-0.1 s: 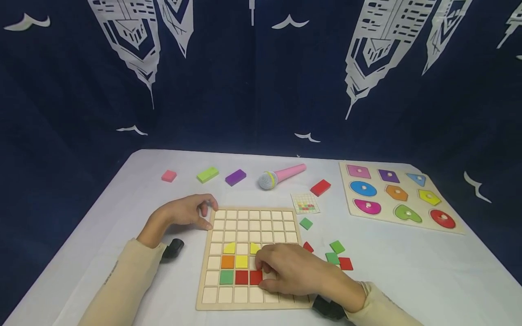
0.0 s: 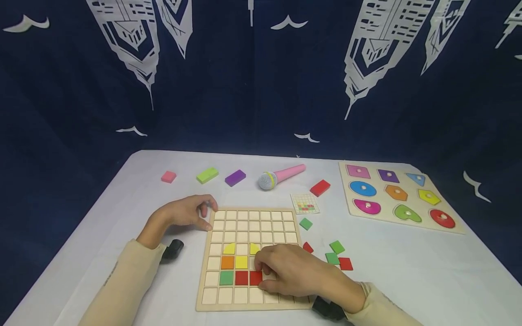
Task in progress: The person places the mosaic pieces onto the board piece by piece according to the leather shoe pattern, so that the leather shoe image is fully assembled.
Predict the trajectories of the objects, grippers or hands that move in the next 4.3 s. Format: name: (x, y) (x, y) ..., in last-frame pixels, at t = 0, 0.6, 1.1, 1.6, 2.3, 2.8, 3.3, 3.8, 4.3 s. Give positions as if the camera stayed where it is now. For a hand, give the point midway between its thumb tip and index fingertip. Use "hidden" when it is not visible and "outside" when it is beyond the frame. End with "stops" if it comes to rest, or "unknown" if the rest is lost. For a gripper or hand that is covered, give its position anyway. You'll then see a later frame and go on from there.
lime green square tile: (337, 246) (337, 246) hidden hidden (335, 245) (334, 244) (331, 242) (312, 248) (289, 257)
right hand: (266, 279) (274, 277) (308, 259) (328, 245) (335, 247) (336, 248) (333, 246) (313, 252) (291, 261)

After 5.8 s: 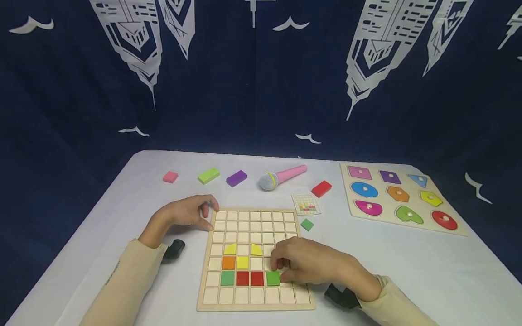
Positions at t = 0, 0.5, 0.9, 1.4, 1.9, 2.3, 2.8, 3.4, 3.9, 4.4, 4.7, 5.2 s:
green square tile: (307, 225) (307, 225) (307, 225) (307, 225) (307, 225) (308, 229) (301, 236) (283, 272) (284, 277) stops
right hand: (283, 277) (281, 279) (284, 275) (314, 255) (317, 228) (317, 230) (309, 239) (293, 272) (291, 280) (291, 280) (294, 278) (313, 257)

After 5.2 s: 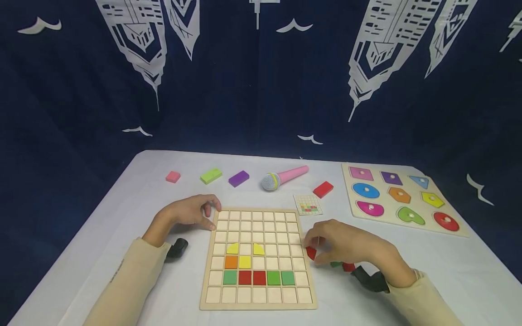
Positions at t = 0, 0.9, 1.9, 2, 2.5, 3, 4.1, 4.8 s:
green square tile: (335, 264) (333, 259) (263, 253) (258, 254) (259, 263) stops
right hand: (315, 257) (337, 262) (270, 250) (265, 252) (264, 261) (268, 273) (326, 261) (339, 266)

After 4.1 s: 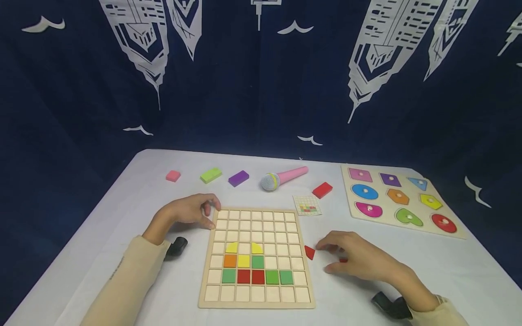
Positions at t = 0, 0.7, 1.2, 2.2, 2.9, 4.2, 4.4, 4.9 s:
red square tile: (344, 261) (344, 262) (302, 252) (270, 262) stops
right hand: (325, 261) (337, 266) (301, 256) (272, 266) (289, 255) (316, 255) stops

